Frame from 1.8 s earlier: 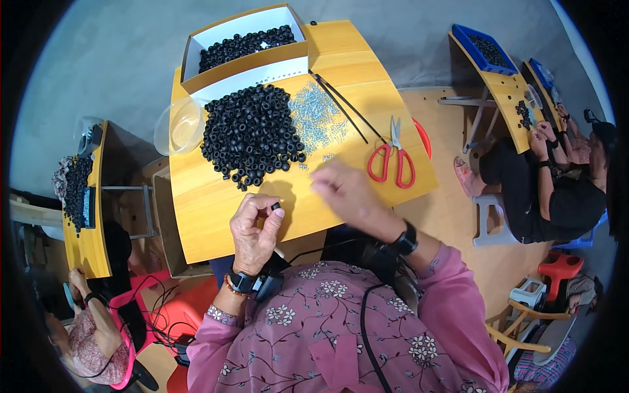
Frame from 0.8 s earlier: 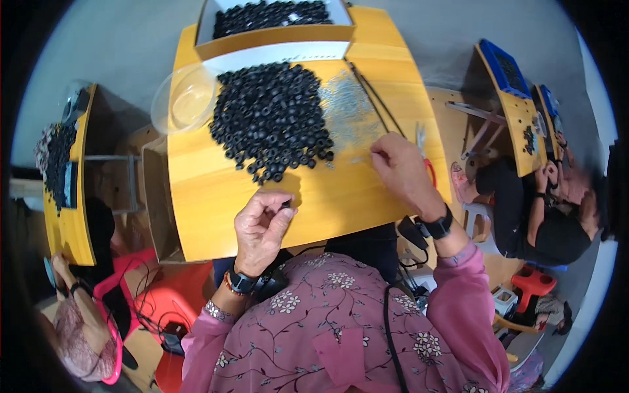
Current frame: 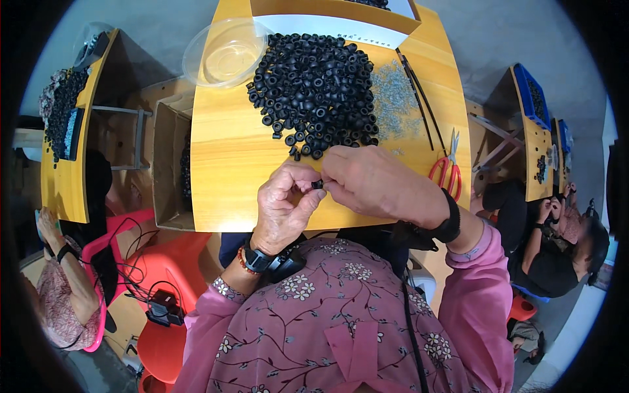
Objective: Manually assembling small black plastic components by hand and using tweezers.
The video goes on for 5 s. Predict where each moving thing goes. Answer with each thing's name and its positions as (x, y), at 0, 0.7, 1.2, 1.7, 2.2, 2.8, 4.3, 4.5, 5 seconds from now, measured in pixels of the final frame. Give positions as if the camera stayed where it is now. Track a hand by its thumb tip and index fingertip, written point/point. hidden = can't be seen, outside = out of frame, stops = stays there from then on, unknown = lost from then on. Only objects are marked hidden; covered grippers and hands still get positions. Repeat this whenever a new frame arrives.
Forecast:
black plastic ring housing: (317, 184) (271, 178) (274, 177) (276, 174) (302, 173) (307, 173) stops
small black plastic plunger: (297, 156) (297, 156) (310, 176) (319, 173) (330, 170) (332, 164) (314, 170) stops
left hand: (321, 192)/(315, 181) (277, 186)/(264, 177) (278, 183)/(266, 175) (281, 182)/(268, 170) (304, 183)/(296, 169) (309, 180)/(306, 167) stops
right hand: (333, 187)/(335, 178) (316, 167)/(313, 156) (329, 191)/(322, 178) (316, 185)/(309, 176) (334, 174)/(325, 161) (338, 168)/(328, 156) (323, 172)/(317, 164) stops

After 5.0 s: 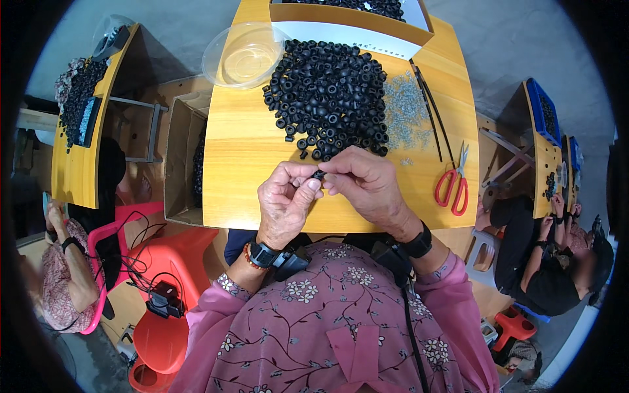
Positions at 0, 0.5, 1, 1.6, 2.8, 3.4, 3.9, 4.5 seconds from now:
black plastic ring housing: (317, 176) (318, 177) (319, 179) (318, 182) (321, 189) (325, 189) stops
small black plastic plunger: (321, 174) (320, 175) (321, 177) (319, 181) (323, 188) (326, 188) stops
right hand: (331, 176)/(325, 170) (333, 179)/(325, 171) (332, 179)/(326, 171) (330, 183)/(326, 178) (333, 186)/(328, 180) (335, 188)/(331, 183) (333, 191)/(325, 177) (325, 197)/(326, 173)

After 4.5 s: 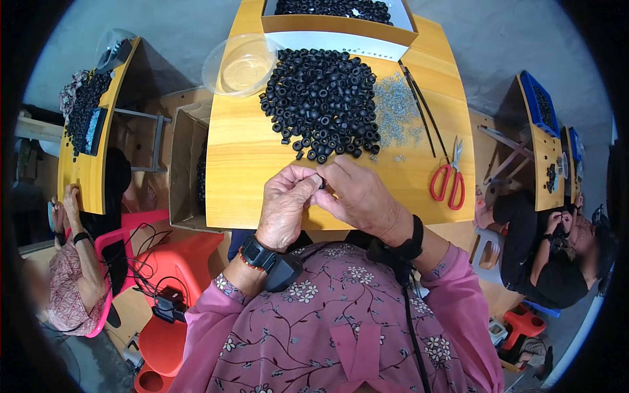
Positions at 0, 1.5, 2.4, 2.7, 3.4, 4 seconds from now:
black plastic ring housing: (322, 184) (230, 164) hidden hidden hidden hidden
small black plastic plunger: (323, 183) (230, 163) hidden hidden hidden hidden
black plastic ring housing: hidden (375, 150) (373, 148) (344, 185) (331, 189) (327, 187)
left hand: (312, 177)/(316, 178) (229, 171)/(228, 168) (199, 166)/(190, 157) (317, 189)/(318, 173) (329, 192)/(333, 185) (327, 191)/(326, 179)
right hand: (322, 196)/(321, 172) (395, 156)/(395, 147) (377, 157)/(378, 149) (349, 195)/(350, 185) (420, 149)/(420, 147) (425, 154)/(424, 150)

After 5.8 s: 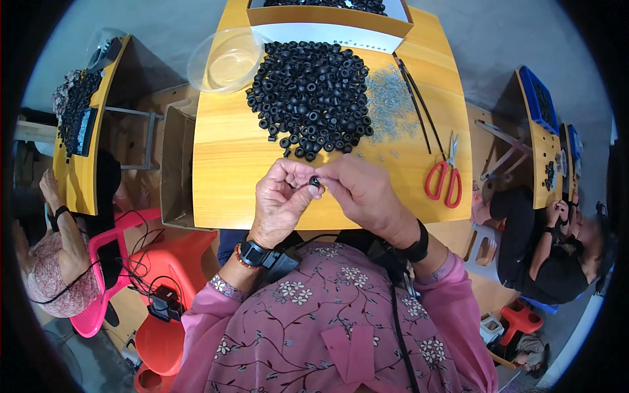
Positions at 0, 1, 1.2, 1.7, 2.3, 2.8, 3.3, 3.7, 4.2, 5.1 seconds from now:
black plastic ring housing: (314, 181) (308, 182) (269, 177) (272, 178) (315, 177) (314, 177) stops
small black plastic plunger: (287, 153) (287, 153) (287, 153) (308, 161) (335, 171) (323, 172) (318, 174) (315, 177) stops
left hand: (316, 187)/(310, 175) (307, 187)/(299, 178) (277, 182)/(267, 173) (276, 183)/(268, 173) (315, 184)/(310, 174) (316, 183)/(310, 173) (316, 184)/(310, 175) (316, 185)/(310, 177) (315, 178)/(312, 170) (310, 183)/(308, 175)
right hand: (328, 181)/(322, 171) (329, 179)/(317, 167) (316, 166)/(307, 155) (299, 179)/(293, 170) (341, 177)/(334, 166) (330, 177)/(328, 169) (328, 177)/(325, 170) (326, 178)/(323, 174) (325, 176)/(317, 172) (323, 183)/(311, 166)

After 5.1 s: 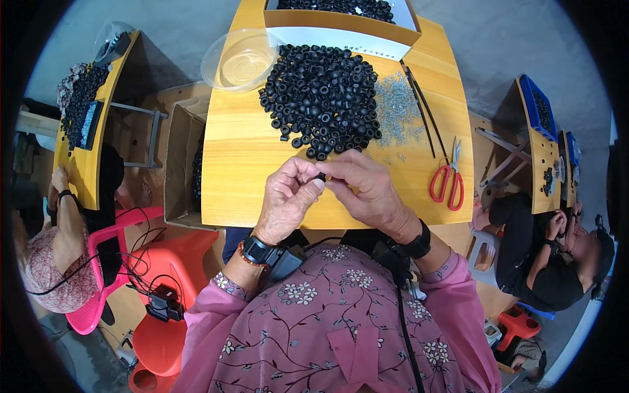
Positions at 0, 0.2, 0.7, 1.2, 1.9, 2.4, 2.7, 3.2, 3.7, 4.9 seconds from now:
black plastic ring housing: (320, 177) (321, 175) (324, 176) (321, 174) (186, 168) hidden hidden hidden hidden hidden
small black plastic plunger: (322, 176) (323, 174) (325, 175) (259, 170) (186, 167) hidden hidden hidden hidden hidden
black plastic ring housing: hidden hidden hidden hidden (354, 152) (349, 170) (345, 185) (329, 189) (319, 185) (322, 185)
left hand: (320, 182)/(318, 174) (318, 179)/(318, 173) (319, 177)/(322, 175) (321, 178)/(323, 179) (188, 172)/(181, 163) (231, 169)/(222, 157) (337, 193)/(337, 169) (330, 198)/(331, 184) (320, 191)/(314, 181) (324, 191)/(317, 182)
right hand: (334, 183)/(323, 165) (327, 190)/(322, 168) (325, 187)/(330, 171) (325, 191)/(332, 181) (361, 161)/(362, 156) (354, 180)/(358, 173) (352, 191)/(349, 182) (345, 195)/(338, 199) (431, 150)/(427, 142) (423, 166)/(423, 161)

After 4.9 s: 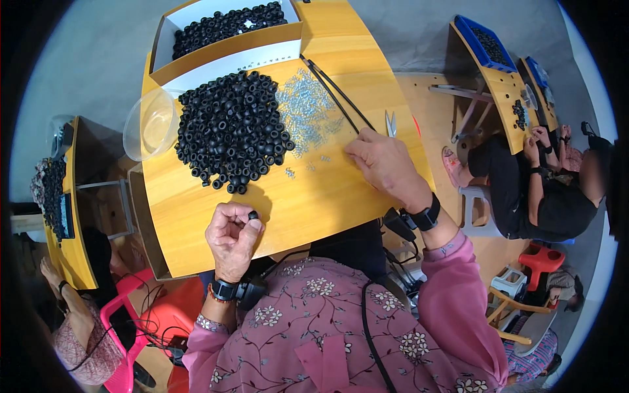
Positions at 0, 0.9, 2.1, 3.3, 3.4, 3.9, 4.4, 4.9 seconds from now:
black plastic ring housing: (253, 215) (254, 211) (248, 210) (213, 215) (213, 214) (248, 208) stops
small black plastic plunger: (206, 184) (206, 184) (206, 184) hidden hidden (254, 195) (251, 203) (250, 206)
left hand: (257, 220)/(247, 214) (258, 217)/(249, 209) (250, 217)/(242, 209) (215, 218)/(207, 214) (215, 218)/(208, 214) (249, 211)/(243, 202) (254, 215)/(246, 205) (257, 216)/(246, 205)
right hand: (357, 157)/(355, 151) (261, 204)/(252, 194) (256, 208)/(241, 201) (212, 192)/(211, 188) (218, 196)/(217, 191) (261, 193)/(254, 187) (259, 204)/(253, 198) (259, 206)/(253, 200)

